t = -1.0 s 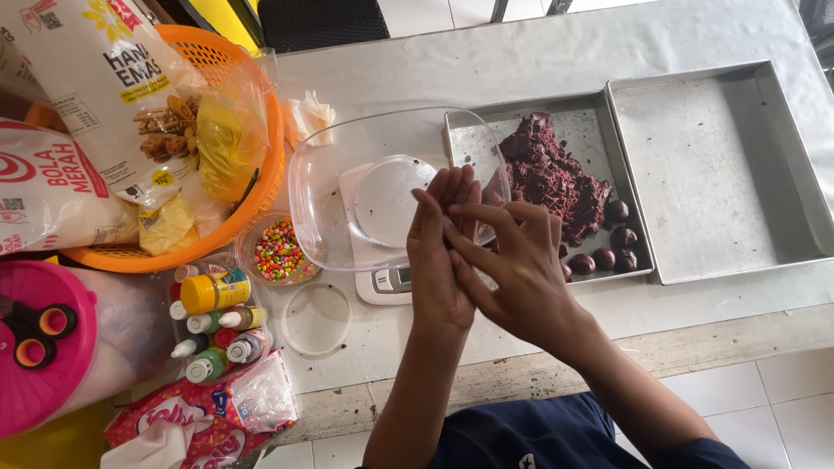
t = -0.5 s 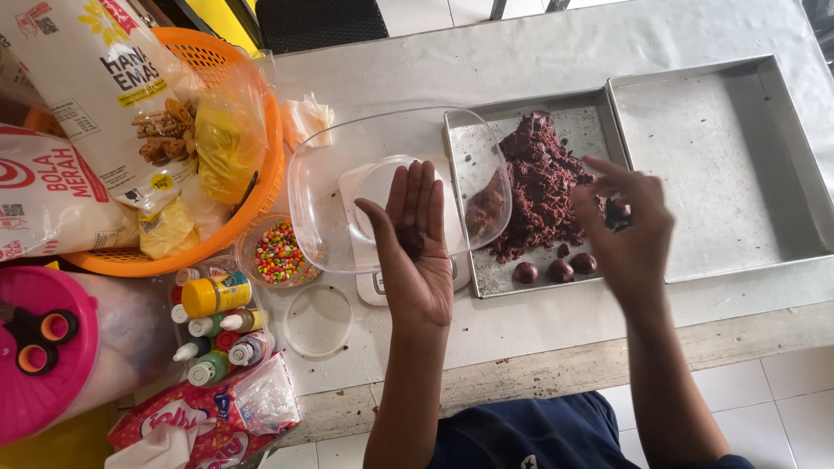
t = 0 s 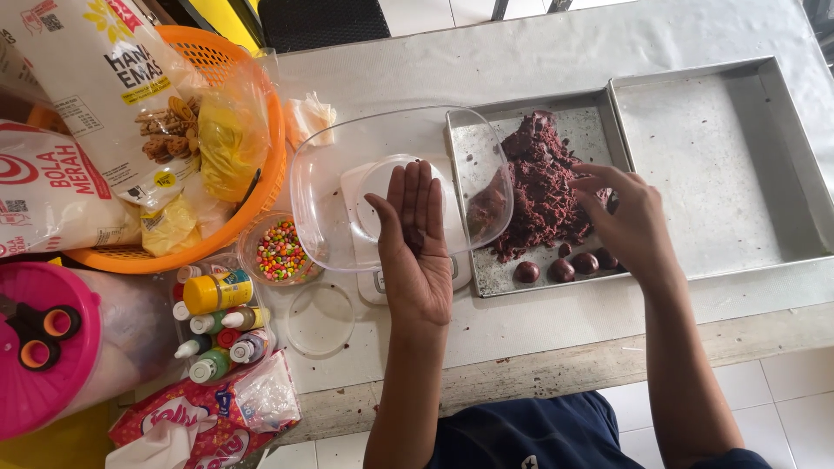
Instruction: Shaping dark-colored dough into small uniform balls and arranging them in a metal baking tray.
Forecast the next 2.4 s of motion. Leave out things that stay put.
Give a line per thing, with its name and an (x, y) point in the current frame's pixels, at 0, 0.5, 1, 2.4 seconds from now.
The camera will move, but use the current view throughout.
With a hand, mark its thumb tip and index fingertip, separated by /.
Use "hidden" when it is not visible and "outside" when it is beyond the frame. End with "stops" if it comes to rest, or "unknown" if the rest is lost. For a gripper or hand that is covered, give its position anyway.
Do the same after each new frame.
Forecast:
small dark dough ball: (413, 240) (407, 235) (408, 219) hidden
left hand: (368, 202)/(402, 171) (358, 197)/(396, 162) (367, 196)/(397, 153) (450, 179)/(461, 154)
right hand: (575, 195)/(571, 169) (527, 222)/(519, 200) (521, 230)/(523, 211) (461, 244)/(455, 212)

